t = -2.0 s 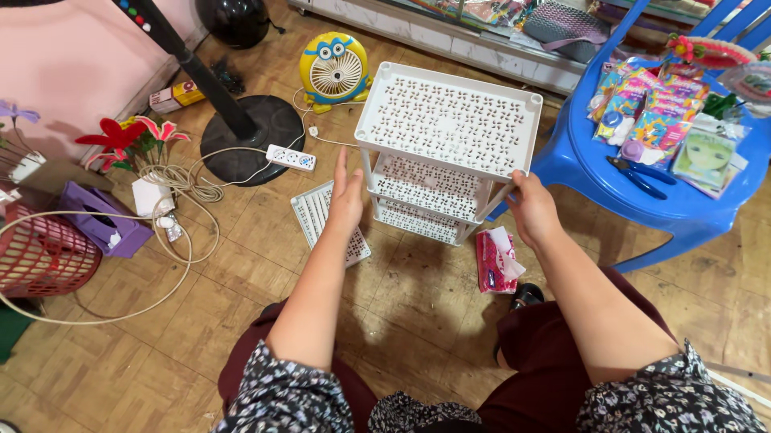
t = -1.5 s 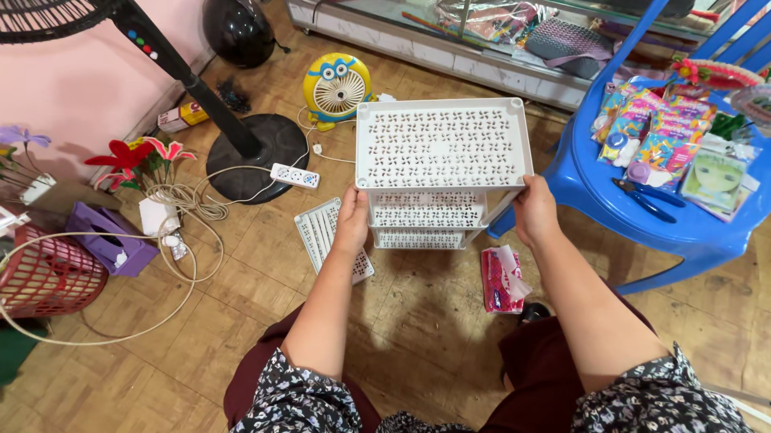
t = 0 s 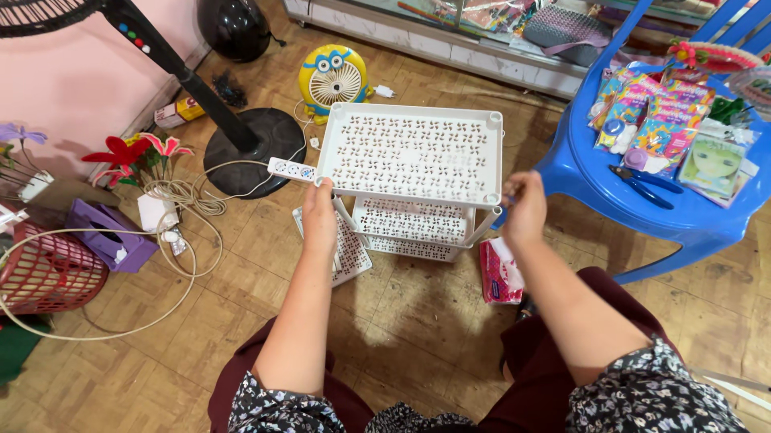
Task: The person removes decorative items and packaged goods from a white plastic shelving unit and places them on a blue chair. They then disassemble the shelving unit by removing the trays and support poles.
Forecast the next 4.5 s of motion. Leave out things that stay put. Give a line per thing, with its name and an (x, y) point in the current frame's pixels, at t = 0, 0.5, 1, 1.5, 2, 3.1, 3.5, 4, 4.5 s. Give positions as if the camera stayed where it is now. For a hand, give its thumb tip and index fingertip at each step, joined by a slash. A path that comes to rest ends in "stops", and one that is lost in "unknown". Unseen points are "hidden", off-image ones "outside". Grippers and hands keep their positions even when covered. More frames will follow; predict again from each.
white perforated plastic tray: (412, 154) (394, 217) (398, 181) (320, 172) (384, 282) (353, 271) (339, 261) (343, 213) (248, 190)
white plastic support pole: hidden (352, 154) hidden hidden hidden (355, 197) (321, 253) (313, 240) (261, 191)
left hand: (325, 182)/(333, 176) (333, 209)/(336, 205) (293, 198)/(305, 190) (238, 209)/(258, 200) (303, 211)/(328, 207) (257, 216)/(283, 217) (247, 215)/(275, 213) (297, 218)/(313, 216) (209, 213)/(223, 204)
right hand: (533, 175)/(511, 178) (480, 178)/(484, 154) (500, 153)/(502, 137) (473, 176)/(470, 169) (413, 205)/(410, 174) (398, 287)/(380, 276) (395, 291)/(379, 268) (417, 222)/(392, 230) (370, 233)/(372, 222)

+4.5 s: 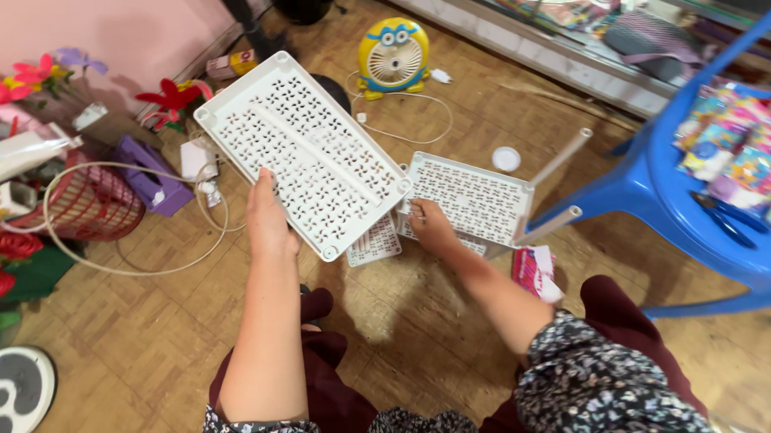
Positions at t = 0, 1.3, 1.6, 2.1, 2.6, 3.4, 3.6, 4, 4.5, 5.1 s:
white perforated plastic tray: (304, 154) (269, 187) (302, 202) (358, 209) (360, 212) (358, 216) (359, 209) (360, 218) (361, 212) (352, 211)
white plastic support pole: (316, 156) (267, 218) (291, 224) (335, 212) (338, 219) (344, 226) (336, 215) (341, 226) (342, 222) (332, 218)
left hand: (264, 172)/(277, 165) (222, 201)/(238, 195) (253, 201)/(271, 205) (251, 195)/(241, 179) (245, 194)/(243, 178) (242, 194)/(251, 180) (242, 196)/(250, 182) (241, 200)/(250, 185) (260, 194)/(271, 181) (387, 179)/(386, 164)
right hand: (412, 215)/(415, 204) (359, 218)/(354, 216) (360, 209)/(347, 205) (376, 230)/(373, 222) (385, 233)/(390, 225) (391, 237)/(390, 230) (379, 237)/(382, 234) (391, 236)/(393, 234) (392, 241)/(403, 228) (462, 227)/(460, 209)

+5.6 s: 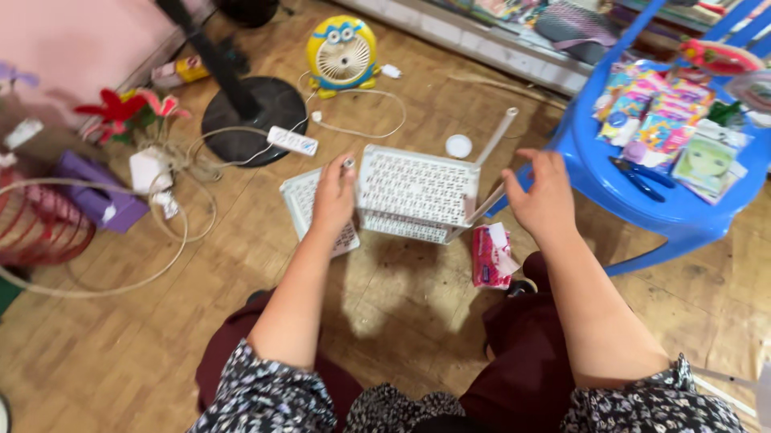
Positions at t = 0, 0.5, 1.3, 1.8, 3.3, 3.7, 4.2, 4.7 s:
white plastic support pole: (349, 178) (357, 186) (351, 184) (330, 161) (375, 200) (399, 212) (345, 220) (337, 239)
white plastic support pole: (487, 204) (487, 206) (479, 209) (482, 206) (477, 172) (418, 180) (349, 213) (341, 233)
left hand: (352, 173)/(348, 156) (357, 172)/(353, 164) (359, 176)/(356, 165) (334, 152)/(322, 146) (388, 196)/(386, 191) (390, 180)/(402, 182) (324, 179)/(312, 165) (291, 187)/(233, 186)
right hand: (506, 175)/(519, 156) (502, 169)/(497, 185) (484, 166)/(485, 189) (485, 168)/(496, 175) (515, 148)/(511, 143) (440, 248)/(430, 250) (390, 249)/(386, 229) (373, 258)/(366, 264)

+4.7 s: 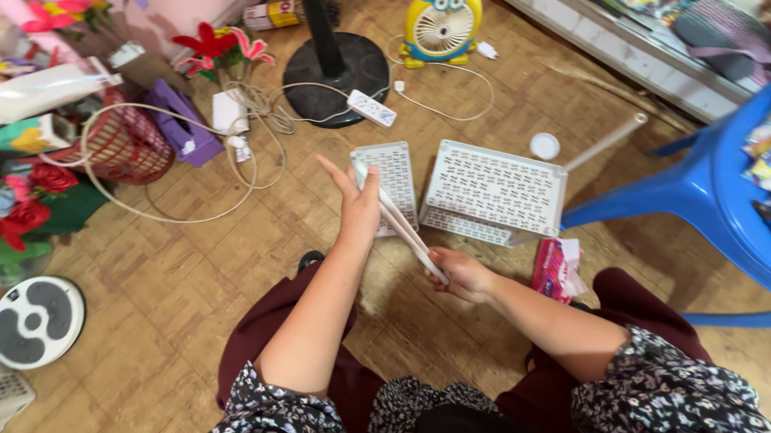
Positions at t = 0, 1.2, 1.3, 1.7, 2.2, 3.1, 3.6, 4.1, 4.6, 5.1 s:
white plastic support pole: (398, 224) (368, 193) stops
white plastic support pole: (402, 219) (373, 192) stops
white plastic support pole: (604, 143) (604, 143) (604, 143) (599, 151) (592, 157) (602, 154) (600, 155) (604, 151) (555, 129) (472, 134)
left hand: (375, 167)/(318, 155) (460, 242)/(455, 200) (459, 249)/(462, 209) (462, 245)/(471, 218) (455, 227)/(477, 214) (456, 225)/(479, 213) (458, 225)/(480, 212) (457, 225)/(480, 211) (499, 181)/(504, 185) (478, 142)/(482, 139)
right hand: (433, 253)/(425, 257) (603, 153)/(662, 123) (591, 148)/(641, 121) (589, 144)/(625, 138) (609, 125)/(597, 146) (608, 121)/(604, 150) (602, 125)/(595, 147) (602, 122)/(595, 147) (570, 142)/(567, 147) (507, 191)/(511, 183)

